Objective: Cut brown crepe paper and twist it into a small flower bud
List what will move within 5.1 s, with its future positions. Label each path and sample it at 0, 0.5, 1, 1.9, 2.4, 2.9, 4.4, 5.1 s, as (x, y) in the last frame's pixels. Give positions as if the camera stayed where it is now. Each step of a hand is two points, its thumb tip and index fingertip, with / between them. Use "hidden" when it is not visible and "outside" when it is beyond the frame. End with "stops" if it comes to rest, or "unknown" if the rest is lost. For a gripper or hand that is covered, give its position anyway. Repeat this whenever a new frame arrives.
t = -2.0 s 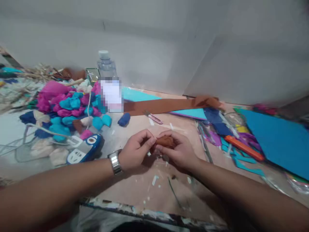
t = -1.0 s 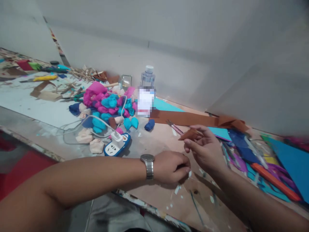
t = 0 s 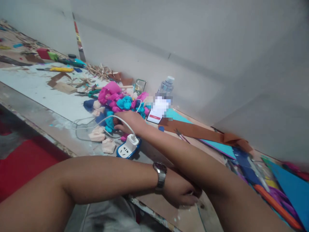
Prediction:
dark blue crepe paper bud: (161, 128) (161, 128) (161, 128) (155, 128) (133, 96) stops
pink-handled snips: (182, 137) (174, 132) (179, 135) hidden hidden hidden hidden hidden
crumpled brown crepe paper scrap: (236, 141) (236, 141) (236, 141) (236, 141) (236, 141) (236, 141) (247, 143) (247, 144)
left hand: (196, 204)/(189, 200) (198, 201)/(195, 199) stops
right hand: (116, 127)/(117, 122) (171, 132)/(172, 128) (177, 132)/(180, 128) (154, 133)/(153, 128) (148, 121)/(145, 118) (190, 136)/(192, 132) (219, 137)/(224, 133) (186, 132)/(187, 126)

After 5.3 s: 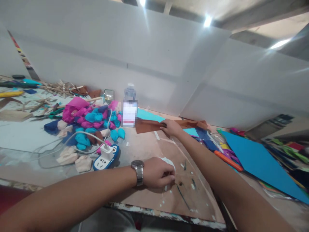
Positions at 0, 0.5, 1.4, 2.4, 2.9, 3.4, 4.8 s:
pink-handled snips: hidden hidden (182, 154) (191, 150) (194, 150) (193, 151) hidden
long folded brown crepe paper sheet: (164, 126) (172, 142) (177, 163) (183, 163) (190, 163) (194, 168) (223, 154)
left hand: (174, 180)/(172, 180) (176, 161)/(175, 165) (173, 150)/(173, 150) (168, 146)/(168, 144) (169, 146)/(162, 148) (176, 153)/(172, 156) (169, 154)/(169, 143)
right hand: (160, 128)/(161, 123) (183, 129)/(178, 126) (174, 153)/(170, 149) (180, 149)/(178, 144) (185, 147)/(181, 146) (185, 149)/(176, 146) (217, 147)/(209, 144)

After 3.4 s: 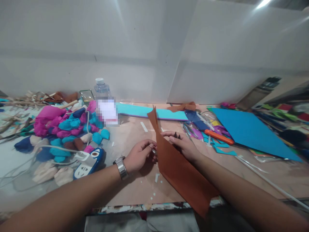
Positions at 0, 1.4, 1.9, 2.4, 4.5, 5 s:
pink-handled snips: (176, 137) hidden (180, 134) (168, 147) hidden hidden
long folded brown crepe paper sheet: (170, 158) (194, 137) (183, 150) (166, 156) (171, 149) (170, 147)
left hand: (158, 143)/(158, 147) (153, 146)/(152, 135) (153, 142)/(155, 137) (151, 139)/(154, 140) (159, 148)/(157, 140) (157, 144)/(156, 139)
right hand: (167, 137)/(160, 136) (195, 128)/(190, 126) (167, 133)/(166, 133) (156, 155)/(158, 152) unknown

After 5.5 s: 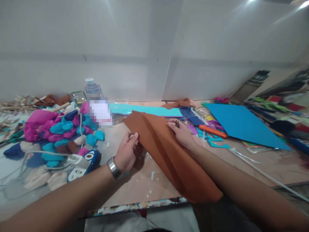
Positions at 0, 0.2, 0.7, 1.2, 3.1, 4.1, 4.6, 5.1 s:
pink-handled snips: hidden (174, 127) (176, 125) (171, 130) (176, 121) (167, 136) (189, 196) (185, 192)
long folded brown crepe paper sheet: (165, 148) (161, 148) (156, 153) (159, 161) (150, 141) (147, 141) stops
left hand: (143, 133)/(139, 133) (151, 144)/(145, 136) (138, 138)/(133, 122) (143, 141)/(136, 122) (139, 143)/(136, 128) (141, 145)/(140, 131) stops

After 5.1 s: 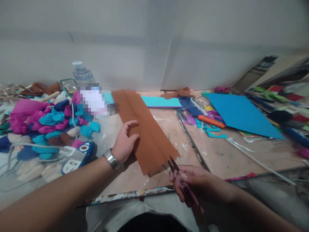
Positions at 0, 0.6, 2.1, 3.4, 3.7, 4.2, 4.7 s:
pink-handled snips: (182, 180) (178, 175) (178, 175) (178, 176) (178, 174) (176, 171) (174, 170)
right hand: (178, 173)/(172, 181) (174, 168)/(171, 176) (174, 168)/(172, 176) (173, 169)/(174, 179) (174, 168)/(171, 177) (173, 164)/(167, 173) (170, 163)/(166, 172)

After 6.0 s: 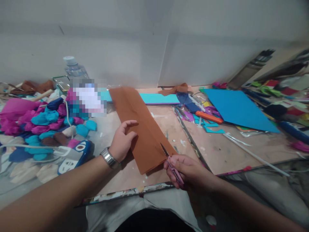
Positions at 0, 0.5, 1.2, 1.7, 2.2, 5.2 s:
pink-handled snips: (172, 165) (172, 165) (172, 165) (169, 169) (167, 166) (168, 170)
left hand: (136, 134)/(136, 123) (136, 134)/(137, 123) (137, 131)/(127, 115) (139, 129)/(134, 116) (137, 127)/(143, 128) unknown
right hand: (168, 158)/(165, 168) (168, 158)/(166, 168) (168, 159)/(168, 170) (167, 160)/(163, 172) (163, 153)/(157, 164) (162, 159)/(159, 168)

